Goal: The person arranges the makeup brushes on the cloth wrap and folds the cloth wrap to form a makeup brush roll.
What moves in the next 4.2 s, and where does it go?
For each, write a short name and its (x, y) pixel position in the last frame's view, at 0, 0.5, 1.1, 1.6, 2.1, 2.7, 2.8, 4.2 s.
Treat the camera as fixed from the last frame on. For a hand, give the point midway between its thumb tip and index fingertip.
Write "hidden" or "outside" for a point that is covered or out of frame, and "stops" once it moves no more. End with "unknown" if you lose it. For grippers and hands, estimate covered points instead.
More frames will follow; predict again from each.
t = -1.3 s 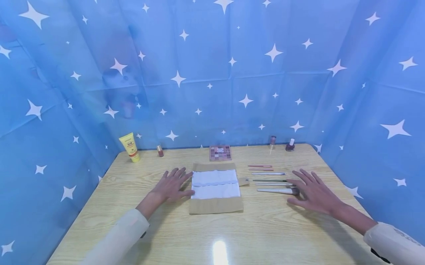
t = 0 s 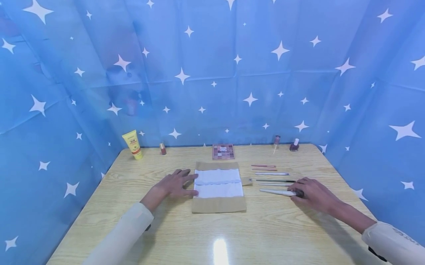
large white-handled powder brush: (282, 193) (283, 193) (284, 186) (282, 180) (275, 172) (256, 164) (251, 164) (210, 162)
right hand: (295, 195) (296, 196) (297, 187) (293, 176) (282, 163) (262, 154) (257, 153) (216, 149)

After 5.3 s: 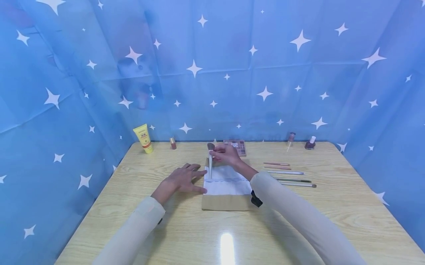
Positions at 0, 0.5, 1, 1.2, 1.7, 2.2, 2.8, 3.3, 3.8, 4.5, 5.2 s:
large white-handled powder brush: (211, 162) (211, 168) (211, 174) (211, 176) (210, 183) stops

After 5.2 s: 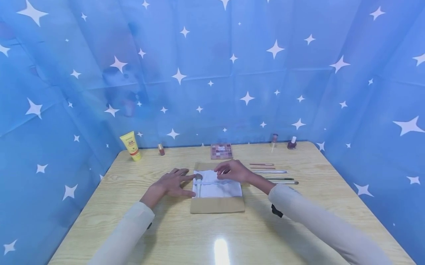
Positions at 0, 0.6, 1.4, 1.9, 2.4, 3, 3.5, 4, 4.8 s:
slim white-handled makeup brush: (280, 183) (280, 183) (280, 183) (280, 183) (276, 183) (278, 184) (280, 185) (274, 175) (258, 171)
right hand: (222, 175) (244, 171) (279, 173) (293, 179) (296, 183) (297, 185) (297, 178) (290, 165) (266, 156)

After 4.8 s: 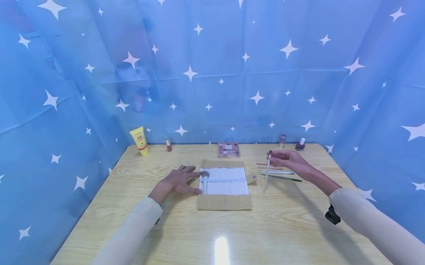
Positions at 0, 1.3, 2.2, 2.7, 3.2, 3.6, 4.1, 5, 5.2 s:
slim white-handled makeup brush: (268, 171) (230, 159) (217, 158) (214, 162) (213, 169) (214, 176) (214, 182) stops
right hand: (275, 156) (236, 143) (223, 145) (220, 149) (219, 157) (219, 165) (219, 173) (222, 177) (224, 177)

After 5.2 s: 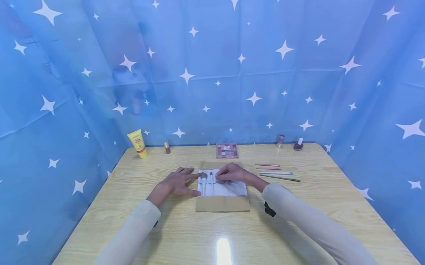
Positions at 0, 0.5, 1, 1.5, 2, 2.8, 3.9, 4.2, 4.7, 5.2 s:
thin dark green makeup brush: (280, 177) (280, 177) (280, 177) (280, 177) (280, 177) (278, 178) (279, 177) (281, 175) (282, 166) (271, 157)
right hand: (222, 178) (230, 177) (247, 172) (269, 168) (288, 171) (298, 180) (300, 170) (298, 162) (292, 152) (279, 143)

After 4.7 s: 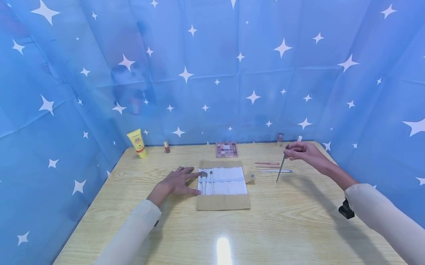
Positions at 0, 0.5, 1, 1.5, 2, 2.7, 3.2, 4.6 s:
thin dark green makeup brush: (282, 163) (272, 154) (253, 151) (239, 151) (229, 154) (219, 158) (218, 161) (222, 178)
right hand: (292, 150) (279, 141) (260, 138) (246, 139) (235, 142) (225, 146) (224, 149) (226, 168)

